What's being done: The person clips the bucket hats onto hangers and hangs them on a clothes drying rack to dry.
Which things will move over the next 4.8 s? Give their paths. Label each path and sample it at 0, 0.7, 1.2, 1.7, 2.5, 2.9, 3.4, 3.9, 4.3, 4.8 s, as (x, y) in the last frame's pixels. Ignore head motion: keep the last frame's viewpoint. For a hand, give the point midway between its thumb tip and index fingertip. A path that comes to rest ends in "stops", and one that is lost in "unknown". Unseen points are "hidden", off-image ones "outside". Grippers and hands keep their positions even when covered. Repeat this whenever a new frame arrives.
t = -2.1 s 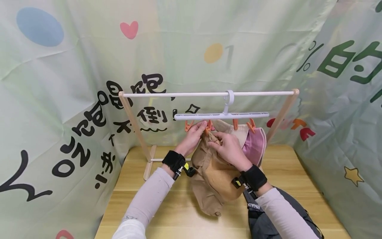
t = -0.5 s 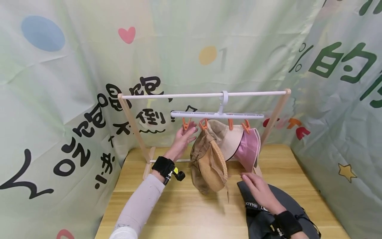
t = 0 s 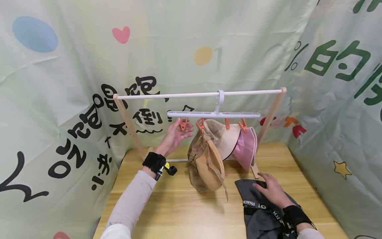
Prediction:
dark gray bucket hat with lettered band: (269, 212) (266, 208) (265, 210) (262, 212) (260, 209) (258, 210) (256, 210) (256, 211) (261, 213) (268, 213)
right hand: (259, 180) (260, 185) (258, 190) (257, 195) (262, 190) (262, 187) (261, 185) (251, 187) (244, 192) (240, 198)

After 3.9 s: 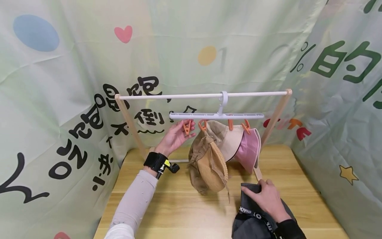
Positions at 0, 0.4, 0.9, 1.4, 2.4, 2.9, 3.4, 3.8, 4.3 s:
dark gray bucket hat with lettered band: (260, 216) (266, 218) (272, 218) (276, 216) (273, 205) (270, 207) (243, 209) (219, 206) (211, 195)
right hand: (255, 191) (247, 195) (242, 201) (246, 204) (280, 192) (284, 189) (253, 191) (221, 179) (205, 162)

